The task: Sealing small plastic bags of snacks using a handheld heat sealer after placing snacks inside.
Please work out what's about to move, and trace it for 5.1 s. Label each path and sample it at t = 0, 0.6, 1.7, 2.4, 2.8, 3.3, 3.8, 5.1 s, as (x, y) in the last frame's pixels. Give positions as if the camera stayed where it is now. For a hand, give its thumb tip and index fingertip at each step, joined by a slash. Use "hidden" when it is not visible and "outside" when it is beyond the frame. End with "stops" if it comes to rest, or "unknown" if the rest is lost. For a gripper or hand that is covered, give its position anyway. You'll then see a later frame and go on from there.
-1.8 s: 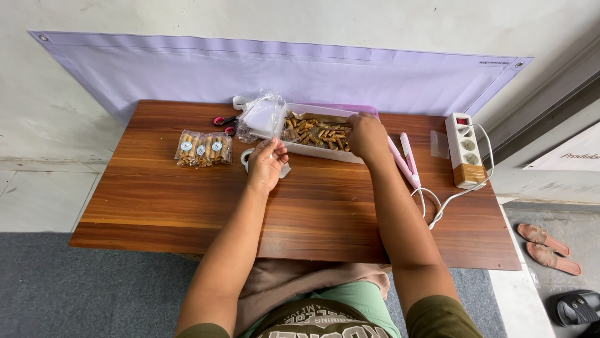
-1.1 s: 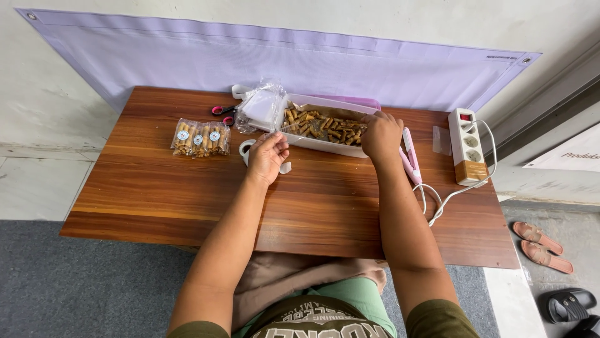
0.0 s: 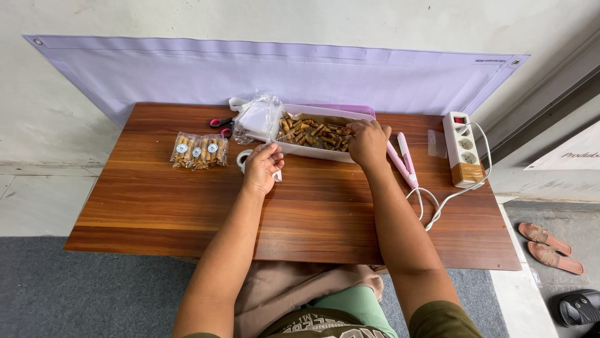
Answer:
small metal tongs: (342, 131) (345, 134) (344, 136) (341, 132) (349, 130) (345, 130) (343, 131) (323, 133)
right hand: (349, 139)/(349, 130) (356, 141)/(355, 137) (352, 146)/(351, 140) (354, 141)/(354, 136) (364, 138)/(363, 130) (356, 138)/(355, 134) (353, 138)/(353, 133) (329, 140)/(329, 131)

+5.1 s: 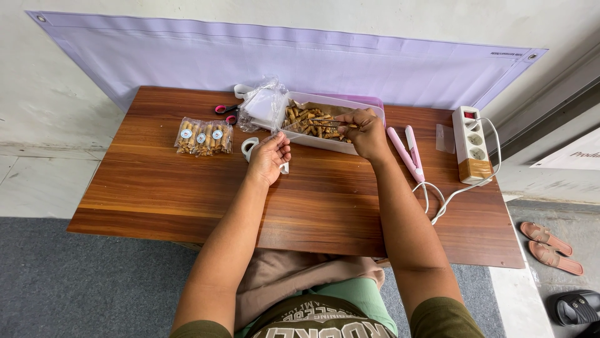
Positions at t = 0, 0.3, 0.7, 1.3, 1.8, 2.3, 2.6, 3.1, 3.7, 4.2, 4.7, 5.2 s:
small metal tongs: (332, 121) (328, 126) (319, 133) (314, 139) (310, 139) (311, 137) (311, 136) (340, 125) (346, 112) (350, 119) (344, 117) (351, 120)
right hand: (337, 129)/(338, 119) (335, 132)/(335, 122) (329, 136)/(329, 127) (323, 142)/(325, 135) (315, 144)/(317, 137) (318, 142)/(321, 136) (318, 141)/(322, 135) (351, 131)/(350, 122) (356, 122)/(354, 115) (358, 126)/(356, 121) (355, 123)/(353, 117) (366, 126)/(364, 120)

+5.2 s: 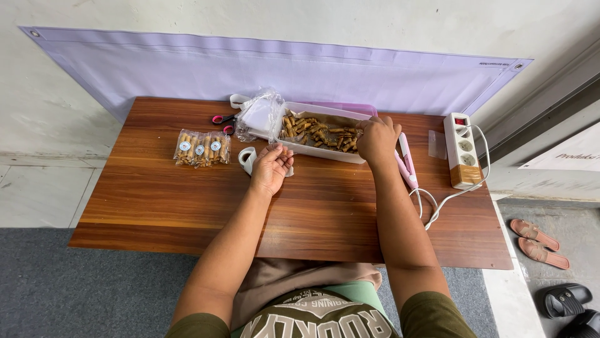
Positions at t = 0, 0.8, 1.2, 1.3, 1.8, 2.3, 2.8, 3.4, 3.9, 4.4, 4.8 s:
small metal tongs: (347, 131) (346, 131) (348, 131) (348, 131) (349, 131) (353, 131) (338, 131) (326, 140) (315, 146) stops
right hand: (361, 136)/(359, 131) (360, 136)/(359, 131) (360, 137)/(359, 131) (360, 137)/(359, 132) (360, 137)/(359, 132) (362, 135)/(361, 131) (347, 139)/(348, 131) (331, 143)/(333, 138) (322, 148)/(325, 143) stops

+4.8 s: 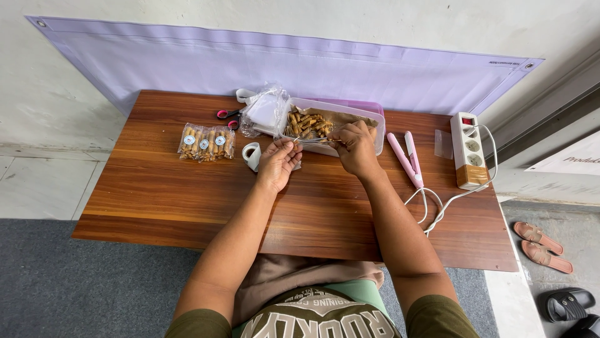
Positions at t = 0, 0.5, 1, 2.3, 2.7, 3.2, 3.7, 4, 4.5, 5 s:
small metal tongs: (319, 140) (318, 143) (343, 128) (340, 126) (343, 129) (330, 135) (326, 136) (318, 135) stops
right hand: (329, 144)/(332, 140) (327, 146)/(329, 143) (349, 136)/(350, 130) (349, 132)/(350, 127) (351, 138)/(353, 131) (339, 140)/(340, 137) (335, 143)/(337, 139) (329, 146)/(330, 138) stops

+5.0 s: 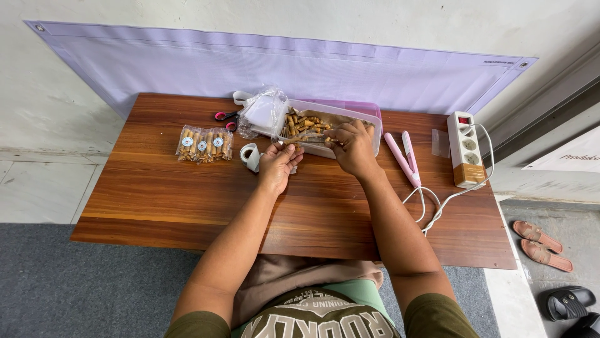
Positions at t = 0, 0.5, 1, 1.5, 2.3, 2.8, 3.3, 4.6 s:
small metal tongs: (315, 136) (317, 140) (318, 139) (354, 125) (360, 136) (354, 134) (354, 133) (361, 146)
right hand: (325, 144)/(327, 137) (326, 144)/(328, 138) (328, 144)/(330, 138) (358, 131)/(361, 124) (373, 140)/(371, 138) (363, 139)/(361, 137) (362, 140)/(361, 136) (378, 147)/(372, 144)

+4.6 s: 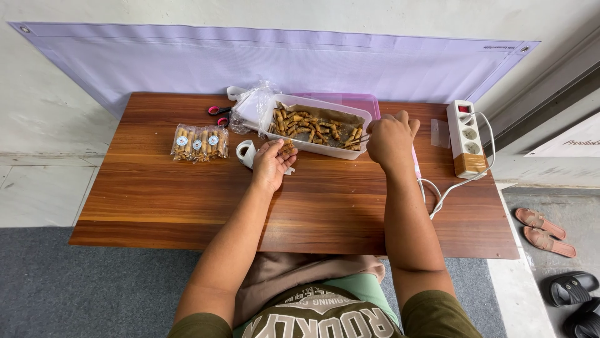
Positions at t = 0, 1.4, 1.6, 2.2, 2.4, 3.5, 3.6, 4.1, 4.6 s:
small metal tongs: (359, 140) (351, 124) (351, 121) (353, 113) (354, 126) (348, 131) (346, 131) (350, 128) (351, 128)
right hand: (376, 140)/(370, 137) (360, 129)/(360, 128) (360, 126)/(361, 123) (360, 122)/(357, 115) (360, 141)/(358, 124) (357, 137)/(354, 132) (355, 137)/(353, 131) (359, 133)/(359, 123) (359, 134)/(359, 126)

